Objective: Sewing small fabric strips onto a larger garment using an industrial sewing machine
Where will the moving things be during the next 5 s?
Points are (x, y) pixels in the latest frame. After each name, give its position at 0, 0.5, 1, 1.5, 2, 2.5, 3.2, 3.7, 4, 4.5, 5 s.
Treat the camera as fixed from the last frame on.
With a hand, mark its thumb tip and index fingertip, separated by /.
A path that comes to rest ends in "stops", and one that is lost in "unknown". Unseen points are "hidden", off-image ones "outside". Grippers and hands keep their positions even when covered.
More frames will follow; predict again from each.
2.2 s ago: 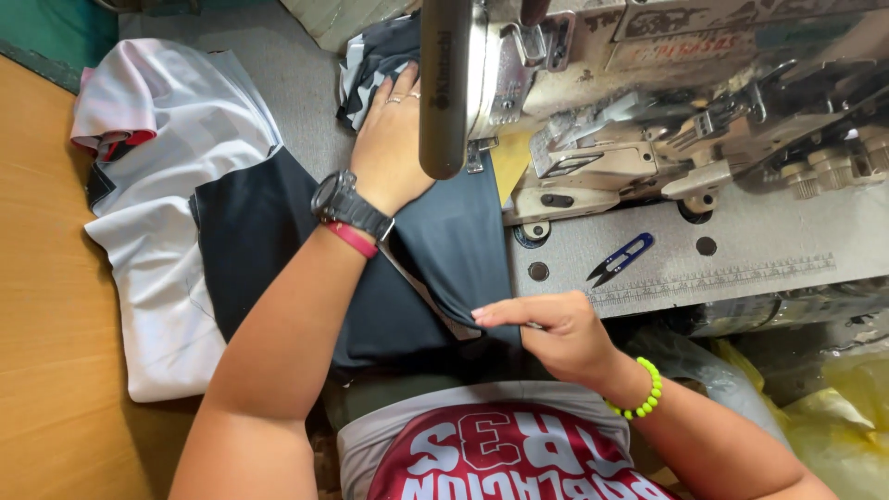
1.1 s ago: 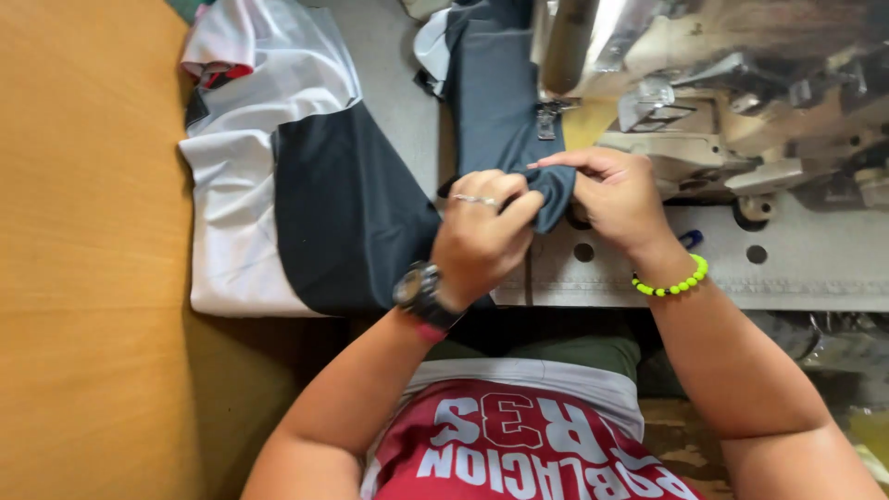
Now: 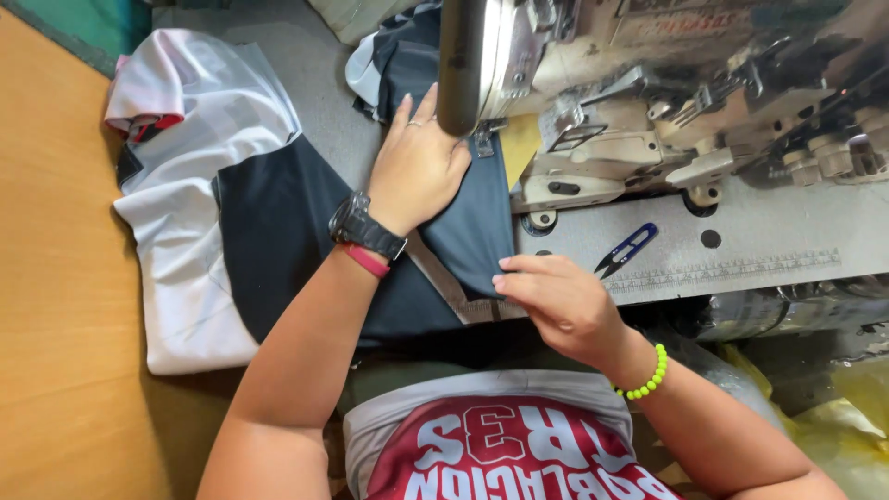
dark gray fabric panel: (469, 208) (451, 180) (456, 179) (425, 144) (411, 105) stops
dark gray fabric panel: (285, 236) (285, 236) (285, 236) (285, 236) (285, 236) (333, 301) (492, 353) (524, 319) (506, 323) (491, 351) (473, 403)
left hand: (458, 140)/(472, 119) (471, 101)/(469, 51) (473, 116)/(469, 86) (459, 59)/(471, 32) (280, 165)/(276, 172) (322, 163)/(313, 155) (501, 324)/(503, 299) (519, 299)/(498, 284) (509, 272)/(510, 261) (500, 329)/(503, 298) (501, 348)/(508, 338)
right hand: (518, 289)/(500, 288) (503, 226)/(495, 227) (491, 202)/(490, 199) (502, 199)/(506, 180) (532, 248)/(526, 248) (498, 273)/(494, 275) (510, 292)/(513, 268) (539, 282)/(536, 268) (534, 251)/(545, 231) (521, 312)/(521, 283) (516, 331)/(530, 304)

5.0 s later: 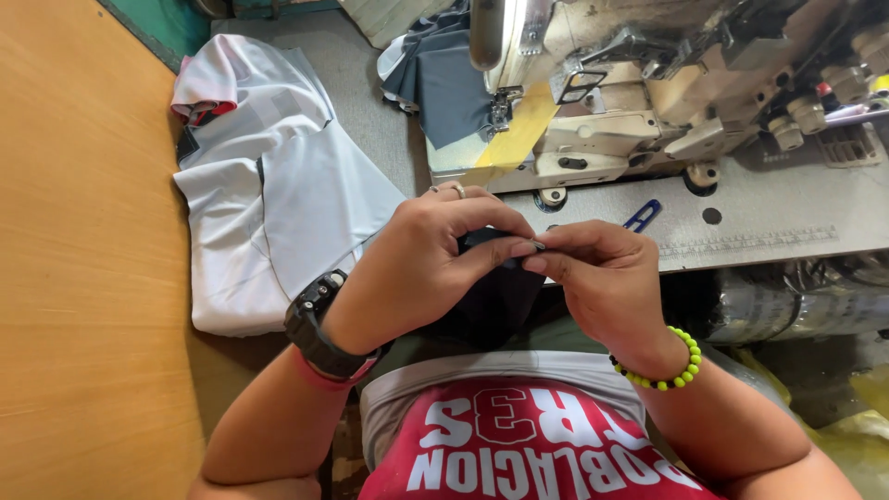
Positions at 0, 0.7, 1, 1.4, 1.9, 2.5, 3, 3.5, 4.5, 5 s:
dark gray fabric panel: (500, 294) (480, 228) (493, 219) (504, 224) (501, 232) (470, 196) (470, 179) (405, 155) (614, 140) (648, 100)
left hand: (524, 243)/(530, 238) (502, 137)/(497, 140) (500, 133)/(492, 126) (498, 164)/(502, 137) (503, 153)/(496, 129) (559, 263)/(538, 252) (429, 263)/(431, 233) (259, 130)/(267, 115) (563, 151)/(590, 129) (528, 151)/(546, 160)
right hand: (534, 263)/(547, 237) (510, 177)/(513, 164) (502, 176)/(506, 148) (497, 178)/(508, 143) (497, 174)/(508, 136) (530, 154)/(511, 136) (514, 164)/(507, 173) (502, 174)/(491, 166) (630, 183)/(610, 96) (532, 182)/(556, 188)

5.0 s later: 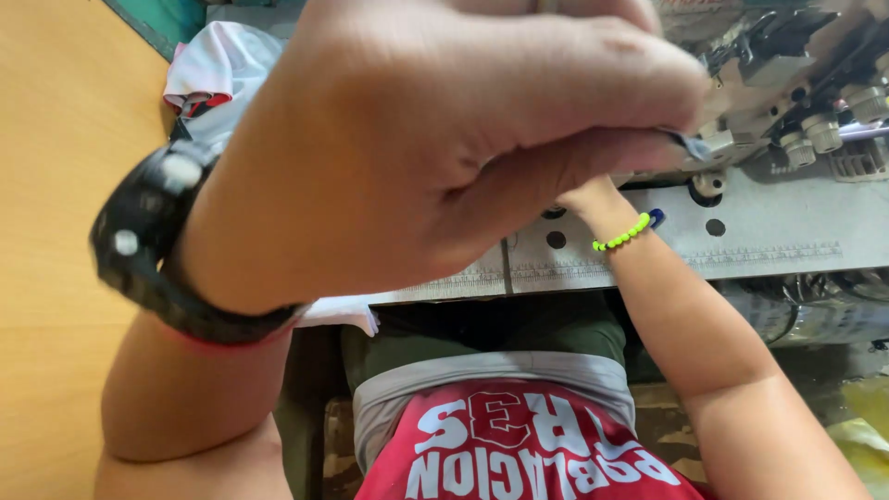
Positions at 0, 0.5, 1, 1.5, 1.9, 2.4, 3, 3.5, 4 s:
dark gray fabric panel: (688, 143) (511, 157) (500, 231) (496, 200) (481, 171) (483, 151) (469, 133) (492, 127) (498, 177)
left hand: (560, 202)/(577, 208) (493, 474)/(502, 462) (480, 152)/(491, 135) (489, 108)/(497, 86) (496, 69)/(496, 33) (466, 59)/(458, 23) (481, 198)/(495, 184) (513, 183)/(522, 180) (488, 113)/(505, 79)
right hand: (548, 203)/(572, 210) (589, 260)/(548, 268) (550, 346)/(517, 343) (550, 296)/(518, 293) (530, 224)/(509, 222) (520, 157)/(514, 151) (518, 181)/(510, 175) (535, 193)/(534, 190) (526, 260)/(523, 260)

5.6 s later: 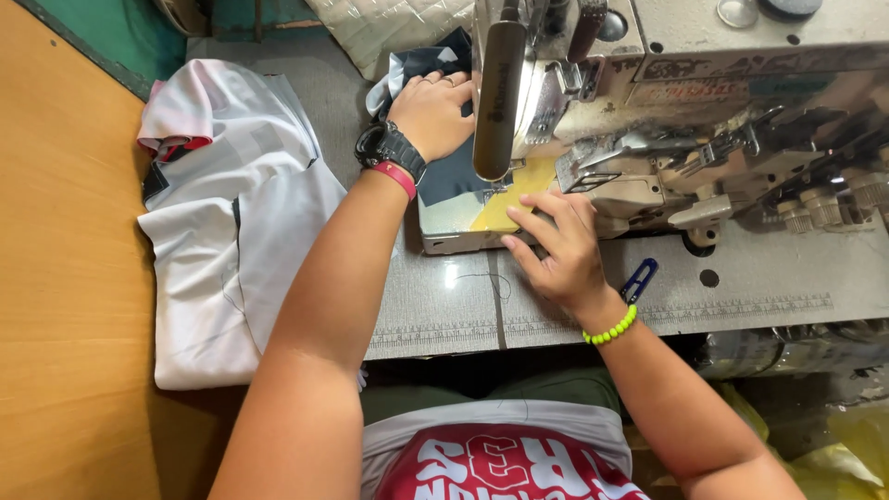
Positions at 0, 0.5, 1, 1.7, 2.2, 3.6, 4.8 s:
dark gray fabric panel: (447, 178) (440, 150) stops
dark fabric panel with pale gray reverse: (278, 236) (278, 236) (311, 245) (341, 336) stops
dark fabric panel with pale gray reverse: hidden hidden hidden (323, 230) (330, 240) (498, 399) (487, 368)
left hand: (483, 102)/(482, 80) (270, 130)/(268, 131) (290, 177)/(282, 180) (312, 218)/(309, 218) (312, 239)/(311, 240) (502, 337)/(512, 315) (518, 335)/(522, 304)

